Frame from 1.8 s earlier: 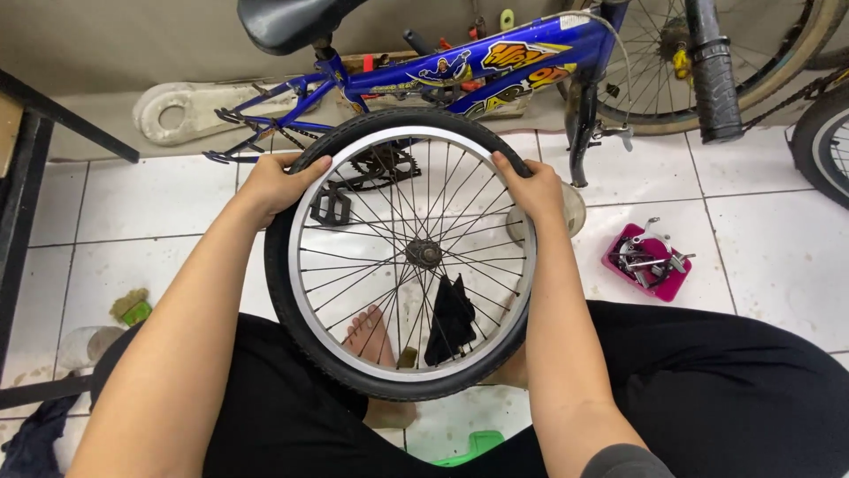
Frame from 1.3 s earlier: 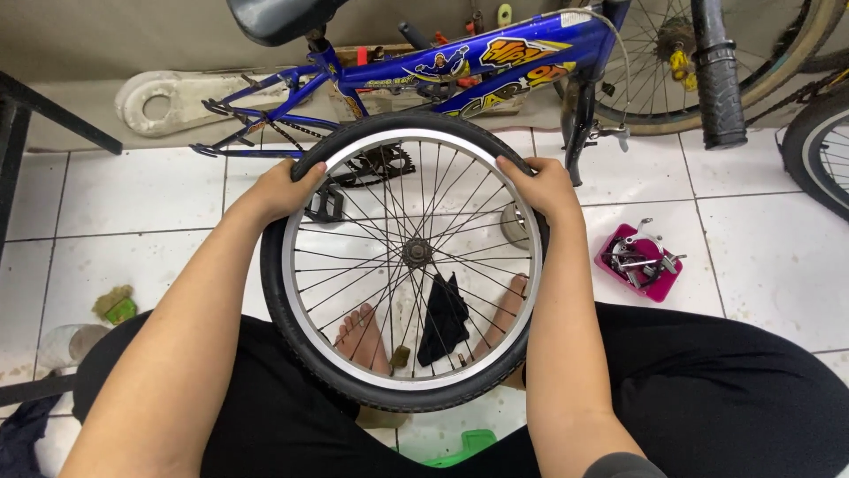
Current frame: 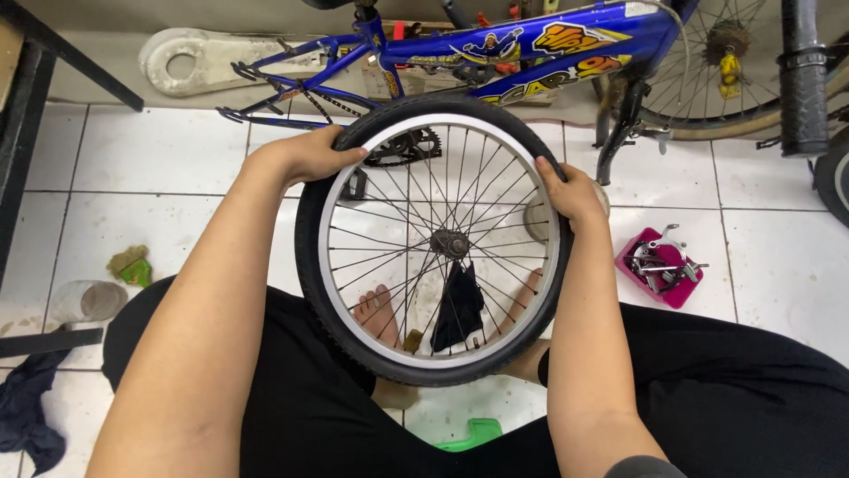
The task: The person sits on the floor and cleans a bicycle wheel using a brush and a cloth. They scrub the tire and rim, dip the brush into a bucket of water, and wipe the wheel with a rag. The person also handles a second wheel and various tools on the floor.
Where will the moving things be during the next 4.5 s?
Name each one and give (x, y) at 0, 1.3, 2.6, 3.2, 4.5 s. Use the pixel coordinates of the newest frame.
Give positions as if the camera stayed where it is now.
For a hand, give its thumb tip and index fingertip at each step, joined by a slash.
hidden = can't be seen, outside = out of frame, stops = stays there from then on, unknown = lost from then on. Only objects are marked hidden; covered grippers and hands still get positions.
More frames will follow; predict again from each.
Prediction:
bicycle wheel with black tire and silver rim: (439, 242) (398, 169) (410, 165) (412, 166) (401, 182)
translucent plastic tub: (560, 212) (559, 199) (519, 204) stops
black rag: (458, 307) (458, 307) (458, 307) (458, 307) (440, 288)
left hand: (363, 152)/(342, 147) (354, 113)/(336, 93) (374, 122)/(362, 89) (378, 120)/(364, 88) (389, 137)/(373, 91)
right hand: (541, 155)/(553, 172) (547, 209)/(532, 197) (495, 217)/(492, 216) (505, 222)/(499, 209) (422, 274)/(437, 280)

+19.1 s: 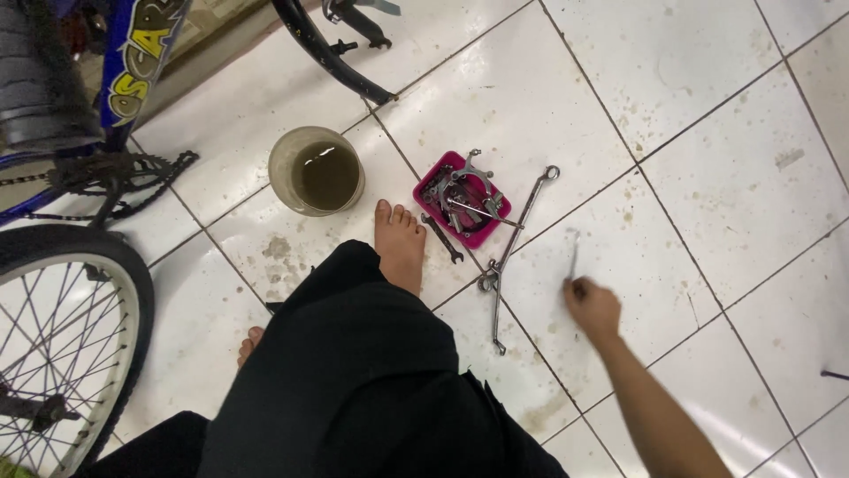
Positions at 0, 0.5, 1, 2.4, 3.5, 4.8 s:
bicycle wheel with black tire and silver rim: hidden hidden (19, 348) outside outside (28, 352)
small silver wrench: (573, 262) (583, 174) (480, 173) hidden hidden hidden
right hand: (570, 278)/(576, 285) (581, 175)/(580, 166) (480, 188)/(476, 178) (120, 334)/(42, 292) (341, 234)/(320, 204) (309, 336)/(310, 328)

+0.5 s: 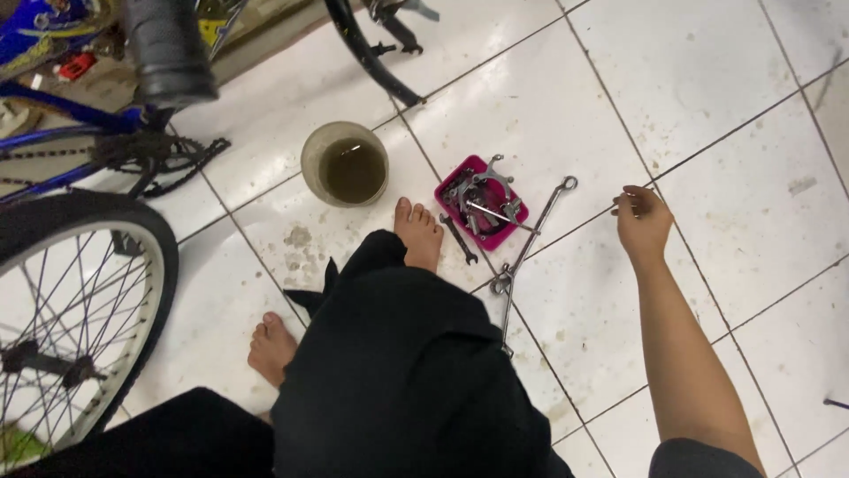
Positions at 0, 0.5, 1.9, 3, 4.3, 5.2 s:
bicycle wheel with black tire and silver rim: hidden (107, 283) (31, 318) (42, 311) (117, 286) (110, 279)
small olive-brown scouring pad: hidden (329, 332) (329, 332) (329, 332) (334, 318) (384, 115)
small silver wrench: (629, 203) (533, 187) hidden hidden hidden hidden
right hand: (627, 204)/(626, 195) (531, 201)/(529, 191) (219, 276)/(161, 228) (398, 224)/(380, 194) (336, 324)/(338, 316) (395, 140)/(386, 122)

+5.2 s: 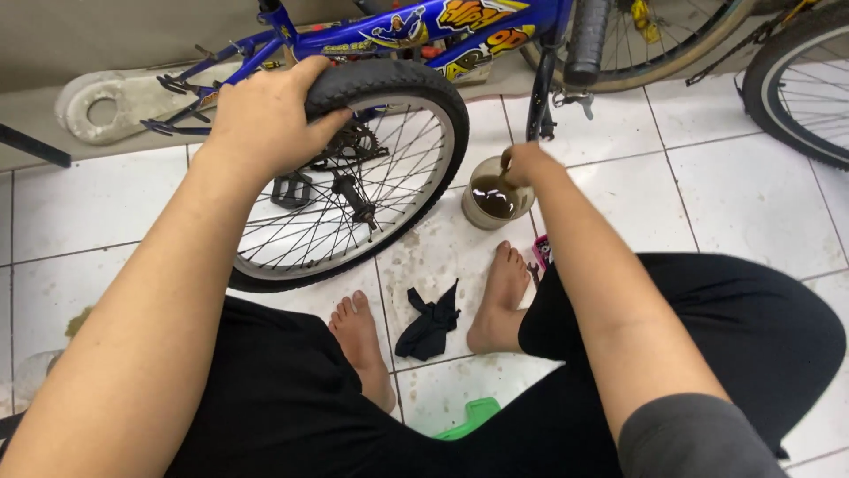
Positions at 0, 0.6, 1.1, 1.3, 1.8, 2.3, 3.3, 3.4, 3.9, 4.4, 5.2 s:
bicycle wheel with black tire and silver rim: (348, 186) (333, 189) (330, 196) (332, 186) (330, 175) (342, 182) (355, 190) (355, 203) (348, 203) (352, 226) (368, 227)
small olive-brown scouring pad: (507, 167) (476, 200) (478, 202) (478, 198) (478, 196) (484, 201) (496, 188) (495, 190) (486, 157) (377, 173) (392, 133)
left hand: (341, 114)/(322, 69) (334, 134)/(323, 82) (337, 140)/(331, 83) (341, 137)/(329, 79) (331, 115)/(318, 59) (327, 111)/(322, 72) (353, 155)/(351, 74) (355, 156)/(349, 72) (322, 117)/(253, 55) (336, 128)/(259, 71) (352, 210)/(329, 179)
right hand: (510, 186)/(504, 174) (470, 204)/(480, 199) (472, 189)/(480, 193) (475, 180)/(484, 190) (477, 182)/(483, 196) (487, 196)/(479, 199) (489, 189)/(491, 193) (492, 193)/(493, 183) (474, 157)/(469, 154) (352, 194)/(368, 192) (376, 173)/(392, 152)

